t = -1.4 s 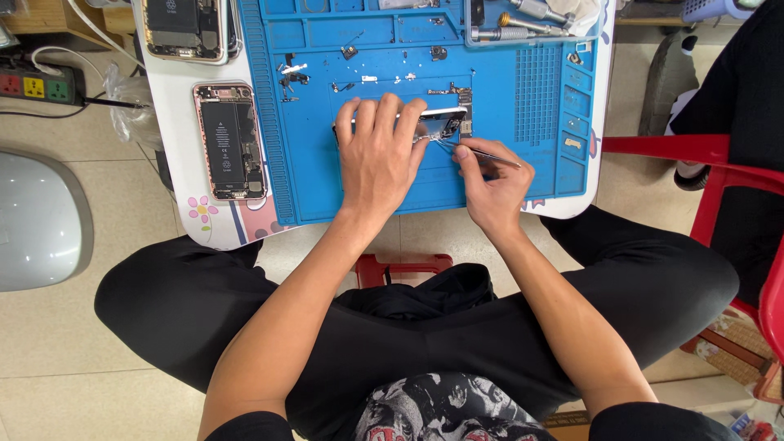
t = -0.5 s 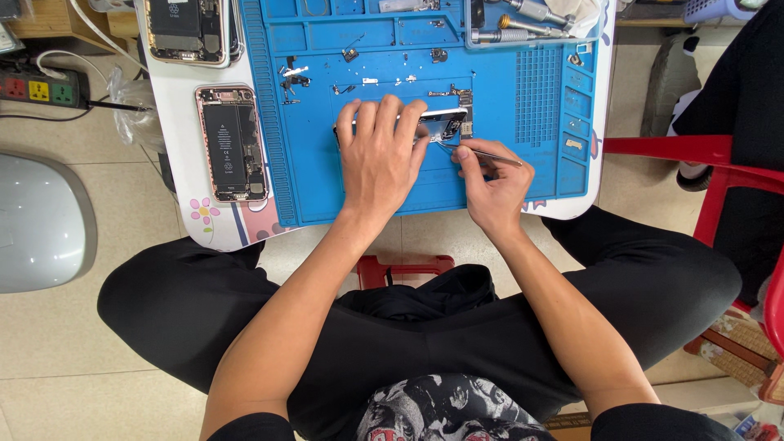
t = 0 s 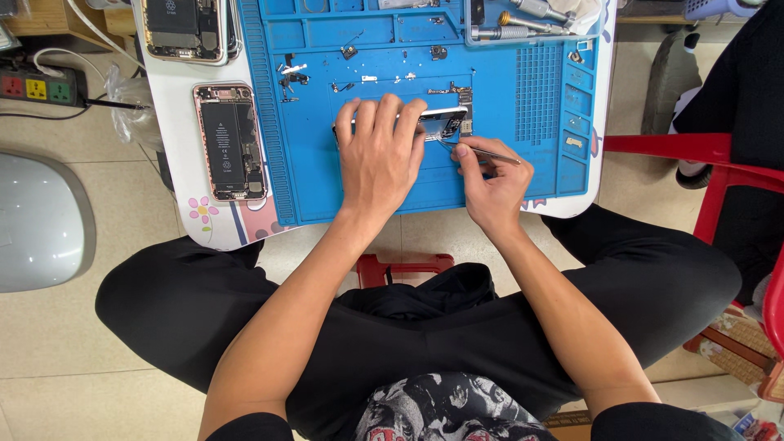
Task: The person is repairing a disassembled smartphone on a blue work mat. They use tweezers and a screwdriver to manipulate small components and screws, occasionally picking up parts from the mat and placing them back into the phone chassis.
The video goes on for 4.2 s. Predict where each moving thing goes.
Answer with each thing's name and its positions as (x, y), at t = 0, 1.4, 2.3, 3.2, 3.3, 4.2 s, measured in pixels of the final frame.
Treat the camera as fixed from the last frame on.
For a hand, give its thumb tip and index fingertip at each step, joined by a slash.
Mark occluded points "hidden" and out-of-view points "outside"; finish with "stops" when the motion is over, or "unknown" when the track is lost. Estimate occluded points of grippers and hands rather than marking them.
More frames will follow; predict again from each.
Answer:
metal tweezers: (483, 151) (484, 153) (483, 152) (482, 154) (482, 154) (566, 124)
right hand: (462, 144)/(459, 141) (463, 144)/(459, 142) (464, 144)/(460, 144) (463, 144)/(459, 144) (462, 146)/(459, 144) (548, 107)/(545, 94)

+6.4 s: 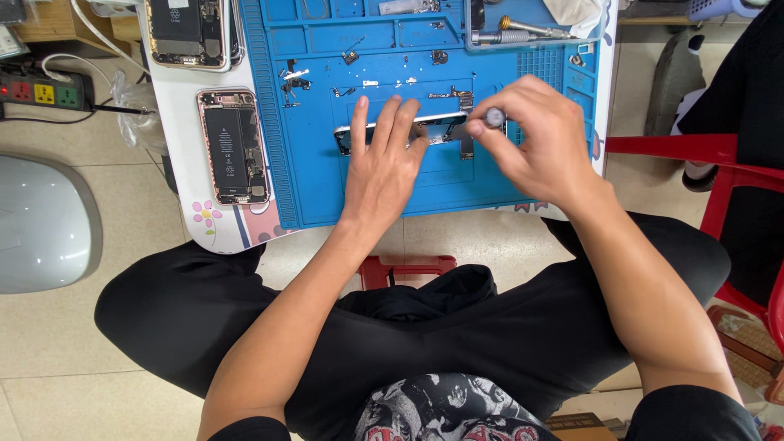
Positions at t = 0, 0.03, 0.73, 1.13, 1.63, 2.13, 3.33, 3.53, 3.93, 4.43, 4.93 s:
silver-gray precision screwdriver: (486, 120) (486, 121) (469, 114) (469, 114) (467, 116) (467, 115) (466, 115) (470, 112) (466, 114) stops
right hand: (477, 119)/(480, 123) (471, 120)/(476, 123) (455, 114)/(458, 117) stops

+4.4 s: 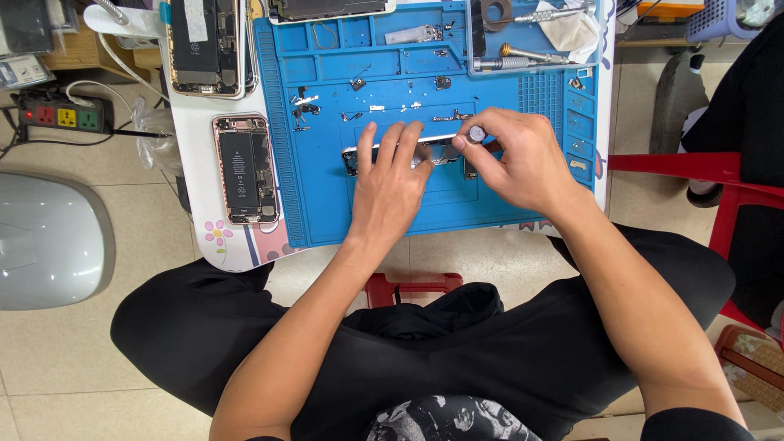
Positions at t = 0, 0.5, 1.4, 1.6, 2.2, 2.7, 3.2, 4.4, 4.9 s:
metal tweezers: hidden hidden hidden hidden (506, 151) (506, 151) (502, 142) (499, 188) (477, 186)
silver-gray precision screwdriver: (470, 137) (469, 139) (471, 137) (472, 136) (533, 84) (543, 32) (539, 40) stops
right hand: (462, 139)/(459, 138) (461, 141)/(458, 140) (463, 140)/(459, 138) (464, 139)/(459, 138) (544, 67)/(538, 77) (564, 37)/(560, 29) (497, 147)/(512, 142) (474, 175)/(475, 179) (457, 172)/(459, 173)

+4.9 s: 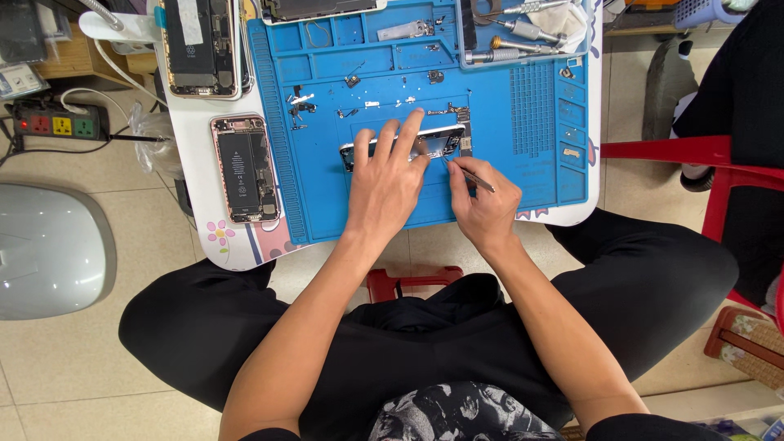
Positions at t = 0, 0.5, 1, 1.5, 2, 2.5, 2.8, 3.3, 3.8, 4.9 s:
metal tweezers: (472, 176) (470, 176) (469, 179) (474, 181) (472, 182) (467, 184) stops
right hand: (452, 164)/(454, 165) (450, 164)/(453, 166) (450, 167)/(451, 169) (458, 172)/(457, 172) (457, 171)/(451, 170) (457, 173)/(449, 174) (456, 175)/(447, 174) stops

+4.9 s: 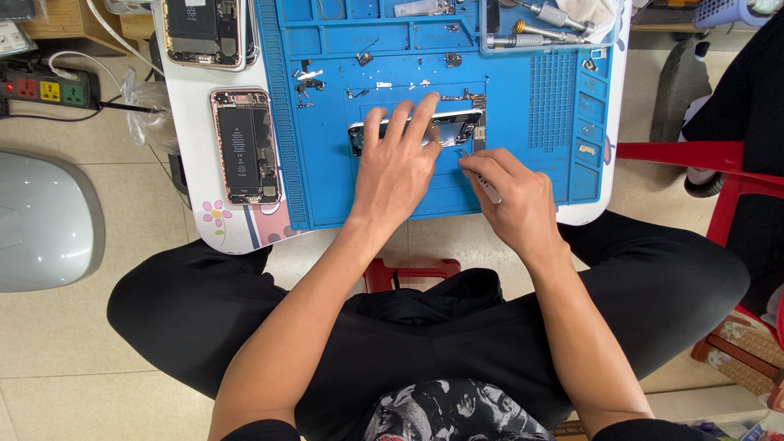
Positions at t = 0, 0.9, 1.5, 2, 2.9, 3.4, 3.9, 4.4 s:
metal tweezers: (484, 183) (485, 182) (492, 156) (489, 155) (489, 155) (490, 154) (546, 153) (516, 149)
right hand: (472, 171)/(462, 167) (470, 169)/(461, 167) (471, 150)/(468, 145) (470, 149)/(467, 144) (471, 150)/(467, 147) (471, 149)/(467, 147) (520, 140)/(515, 136) (530, 157)/(505, 145)

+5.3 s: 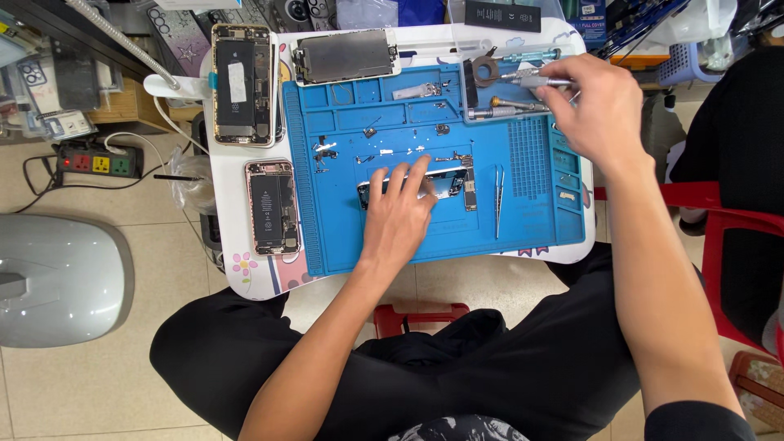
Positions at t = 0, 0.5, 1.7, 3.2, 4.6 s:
silver-gray precision screwdriver: (535, 81) (480, 202) (459, 170) stops
right hand: (542, 88)/(545, 74) (472, 201)/(467, 203) (454, 172)/(457, 176) stops

